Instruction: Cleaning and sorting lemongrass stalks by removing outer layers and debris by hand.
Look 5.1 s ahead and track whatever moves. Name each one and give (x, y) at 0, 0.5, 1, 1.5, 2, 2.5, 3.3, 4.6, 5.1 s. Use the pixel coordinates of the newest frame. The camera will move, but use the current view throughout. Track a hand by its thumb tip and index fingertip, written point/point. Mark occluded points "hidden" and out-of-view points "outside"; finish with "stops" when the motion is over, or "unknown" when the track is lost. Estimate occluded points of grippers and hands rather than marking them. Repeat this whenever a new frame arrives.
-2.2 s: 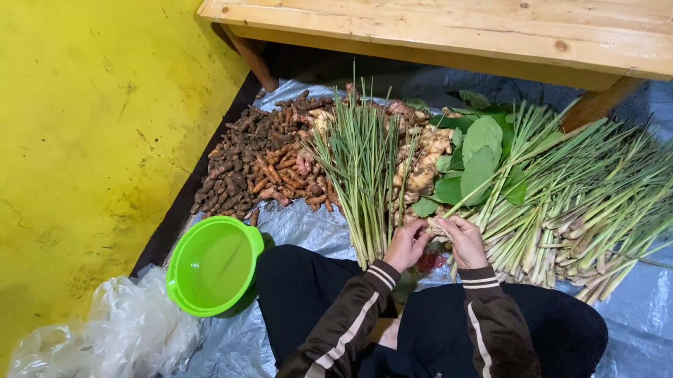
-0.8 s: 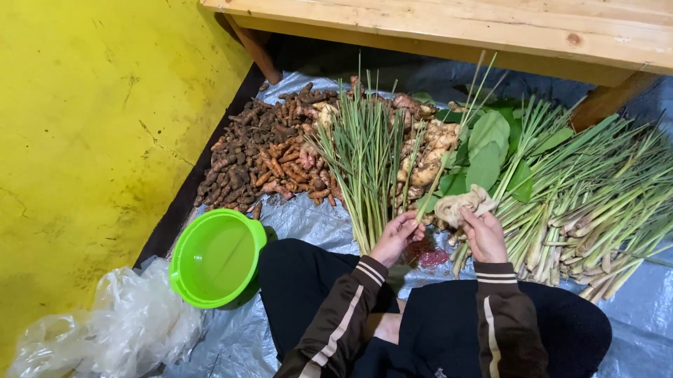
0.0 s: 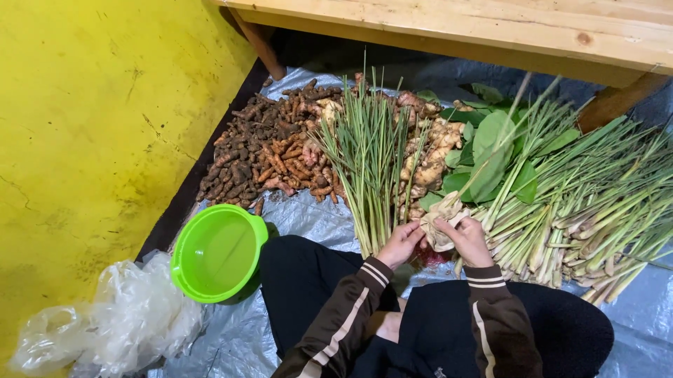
beige wiping cloth: (443, 220) (477, 213) (478, 211) (419, 230) (446, 221) (411, 236) (414, 244) (452, 227) (454, 211)
lemongrass stalk: (484, 166) (511, 188) (506, 190) (466, 178) (469, 179) (441, 171) (396, 164) hidden hidden
lemongrass stalk: hidden hidden hidden hidden hidden hidden hidden (476, 153) (453, 146)
left hand: (422, 226)/(430, 232) (429, 237)/(439, 235) (423, 242)/(431, 238) (406, 231)/(416, 232) (412, 239)/(420, 244) (399, 240)/(397, 235) (400, 215)/(401, 213) (443, 224)/(441, 216) (430, 222)/(425, 206)
right hand: (439, 224)/(442, 222) (483, 202)/(485, 199) (486, 200)/(508, 195) (418, 224)/(422, 220) (448, 207)/(449, 207) (407, 231)/(415, 233) (415, 236)/(414, 236) (448, 215)/(451, 213) (461, 210)/(461, 196)

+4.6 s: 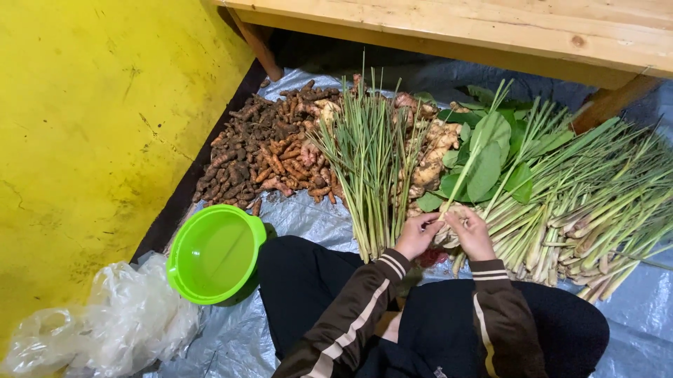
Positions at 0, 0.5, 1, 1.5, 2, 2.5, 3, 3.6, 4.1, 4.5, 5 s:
beige wiping cloth: (450, 227) (452, 211) (448, 212) (441, 232) (474, 214) (418, 227) (402, 239) (407, 240) (414, 239) (491, 218) (495, 217)
lemongrass stalk: (473, 153) (450, 147) (446, 136) (493, 165) (505, 185) (461, 160) (421, 163) (407, 163) (406, 162) (412, 160) (412, 160)
left hand: (441, 225)/(439, 216) (428, 223)/(423, 206) (419, 211)/(418, 198) (426, 235)/(429, 227) (427, 245)/(427, 235) (409, 237)/(409, 229) (392, 236)/(396, 225) (394, 210)/(397, 207) (398, 209)/(399, 201) (399, 213)/(392, 202) (401, 215)/(391, 213)
right hand: (446, 215)/(449, 213) (459, 210)/(459, 196) (459, 213)/(459, 199) (436, 217)/(439, 218) (490, 197)/(489, 197) (415, 221)/(420, 222) (404, 234)/(410, 227) (406, 233)/(406, 230) (418, 224)/(415, 221) (512, 202)/(511, 193) (475, 207)/(496, 208)

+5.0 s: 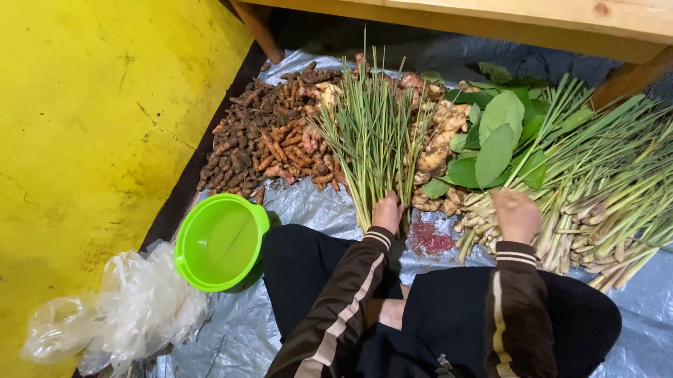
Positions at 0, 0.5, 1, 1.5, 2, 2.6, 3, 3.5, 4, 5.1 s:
beige wiping cloth: (503, 207) (477, 208) (467, 208) (458, 194) (449, 214) (484, 193) (458, 198) (463, 191) (422, 215) (424, 213)
lemongrass stalk: (539, 142) (543, 139) (468, 137) (448, 118) (486, 143) (502, 170) (506, 158) (450, 137) (436, 115) (465, 126)
left hand: (405, 204)/(395, 202) (439, 209)/(439, 201) (437, 216)/(435, 203) (432, 214)/(425, 195) (433, 225)/(435, 212) (423, 227)/(430, 220) (424, 225)/(428, 217) (402, 208)/(406, 200) (396, 201)/(399, 193) (413, 223)/(413, 213)
right hand: (482, 197)/(505, 197) (471, 194)/(481, 191) (487, 184)/(484, 180) (487, 183)/(472, 181) (441, 205)/(445, 200) (506, 184)/(494, 177) (458, 200)/(458, 195) (462, 199)/(464, 213) (423, 222)/(433, 234) (421, 213)/(431, 205)

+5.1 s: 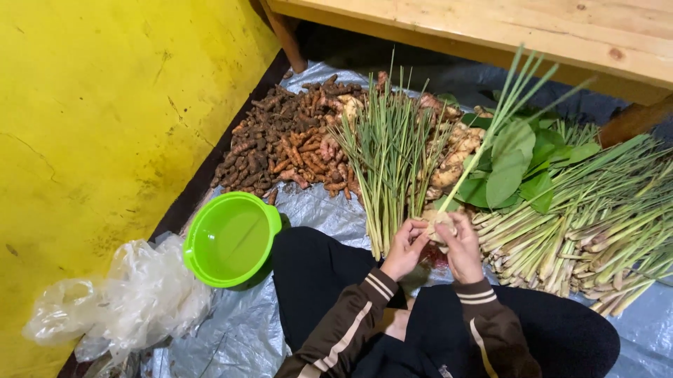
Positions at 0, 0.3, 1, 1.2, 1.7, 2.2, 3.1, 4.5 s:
beige wiping cloth: (439, 225) (436, 233) (483, 204) (481, 206) (431, 233) (428, 242) (433, 241) (525, 246)
lemongrass stalk: (485, 145) (506, 161) (510, 178) (512, 176) (477, 157) (436, 150) (400, 162) hidden
left hand: (426, 234)/(426, 224) (425, 242)/(426, 233) (426, 243)/(427, 236) (423, 242)/(422, 237) (423, 240)/(420, 234) (427, 216)/(430, 208) (418, 211)/(415, 201) (496, 237)/(492, 238)
right hand: (436, 224)/(446, 217) (427, 232)/(433, 226) (490, 188)/(491, 188) (488, 191)/(489, 189) (422, 229)/(427, 224) (419, 238)/(425, 230) (440, 231)/(441, 230) (561, 237)/(563, 239)

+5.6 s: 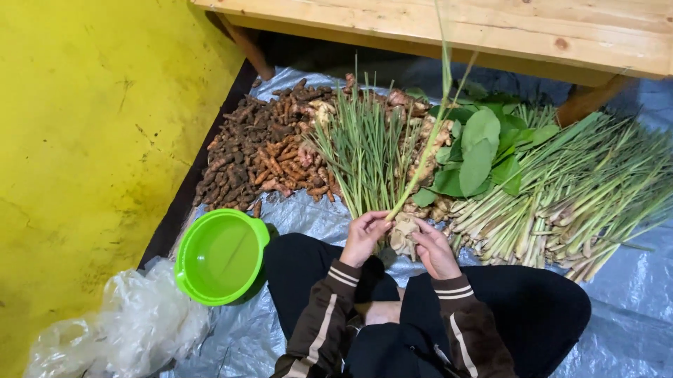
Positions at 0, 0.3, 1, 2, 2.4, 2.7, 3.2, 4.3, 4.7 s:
beige wiping cloth: (405, 233) (402, 235) (428, 224) (429, 220) (412, 237) (412, 260) (404, 251) (510, 219) (525, 226)
lemongrass stalk: (433, 136) (462, 155) (477, 183) (477, 179) (482, 188) (452, 184) (388, 163) (390, 168) hidden
left hand: (390, 224)/(387, 212) (393, 227)/(394, 216) (411, 240)/(410, 231) (398, 227)/(399, 227) (399, 232)/(400, 232) (416, 244)/(413, 230) (396, 230)/(398, 223) (391, 218)/(384, 223) (458, 237)/(457, 232)
right hand: (416, 237)/(414, 219) (414, 226)/(404, 216) (438, 214)/(440, 215) (435, 208)/(436, 207) (409, 230)/(415, 225) (401, 255)/(406, 249) (399, 249)/(400, 241) (522, 222)/(530, 202) (548, 222)/(544, 211)

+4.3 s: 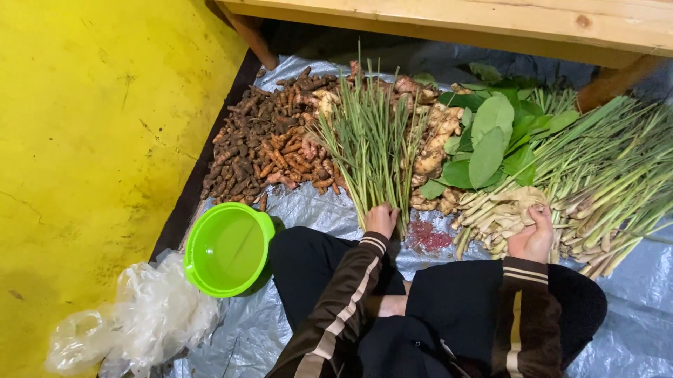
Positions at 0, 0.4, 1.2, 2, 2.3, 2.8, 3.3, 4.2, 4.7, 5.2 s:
beige wiping cloth: (518, 209) (535, 216) (506, 218) (458, 217) (425, 223) (456, 209) (456, 204) (414, 233) (410, 237) (434, 225)
lemongrass stalk: hidden hidden (536, 173) (511, 138) (512, 150) (515, 173) (507, 166) (401, 147) (396, 149) (390, 154)
left hand: (395, 209)/(388, 214) (465, 228)/(464, 223) (468, 217)/(473, 222) (420, 215)/(428, 207) (419, 223)/(425, 211) (423, 231)/(428, 224) (416, 228)/(425, 236) (414, 214)/(410, 211) (405, 204)/(405, 206) (406, 206)/(398, 201)
right hand: (531, 212)/(540, 192) (560, 212)/(556, 201) (529, 211)/(531, 202) (473, 224)/(474, 203) (421, 222)/(430, 204) (465, 195)/(469, 197) (466, 191)/(469, 189) (407, 236)/(414, 220) (418, 222)/(414, 218) (452, 216)/(452, 210)

